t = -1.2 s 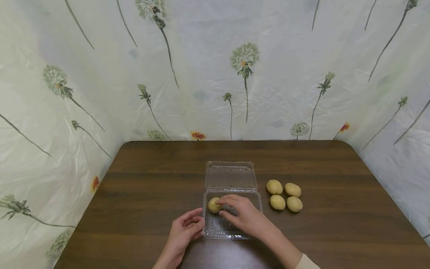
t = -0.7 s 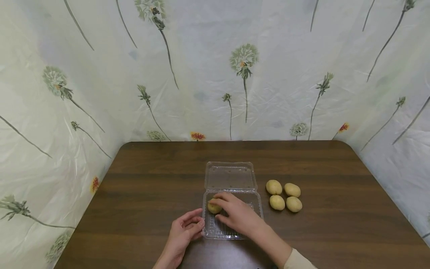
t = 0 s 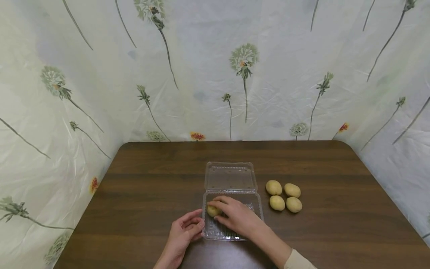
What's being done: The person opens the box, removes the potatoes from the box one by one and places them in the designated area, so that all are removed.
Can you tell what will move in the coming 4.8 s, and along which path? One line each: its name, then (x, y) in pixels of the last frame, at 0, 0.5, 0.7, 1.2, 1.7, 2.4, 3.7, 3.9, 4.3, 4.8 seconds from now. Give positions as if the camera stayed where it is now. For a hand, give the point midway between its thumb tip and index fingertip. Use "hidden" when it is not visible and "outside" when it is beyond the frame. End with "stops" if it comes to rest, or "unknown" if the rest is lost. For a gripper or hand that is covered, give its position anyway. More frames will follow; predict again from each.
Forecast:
yellow potato: (214, 210) (216, 212) (218, 212) (221, 214) (225, 215) (234, 213) (248, 212) (252, 212) (257, 212) (264, 213)
right hand: (220, 208) (222, 209) (224, 209) (227, 210) (232, 212) (240, 211) (256, 209) (259, 210) (265, 210) (272, 210)

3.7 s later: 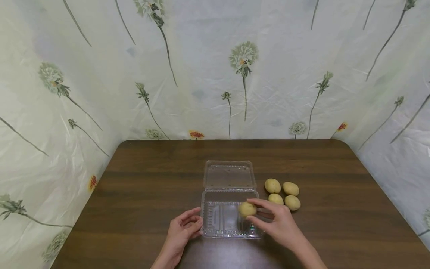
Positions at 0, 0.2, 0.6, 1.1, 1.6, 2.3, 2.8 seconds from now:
yellow potato: (247, 210) (251, 210) (256, 211) (263, 211) (270, 214) (278, 219) hidden
right hand: (254, 208) (258, 208) (264, 208) (271, 209) (277, 210) (284, 215) unknown

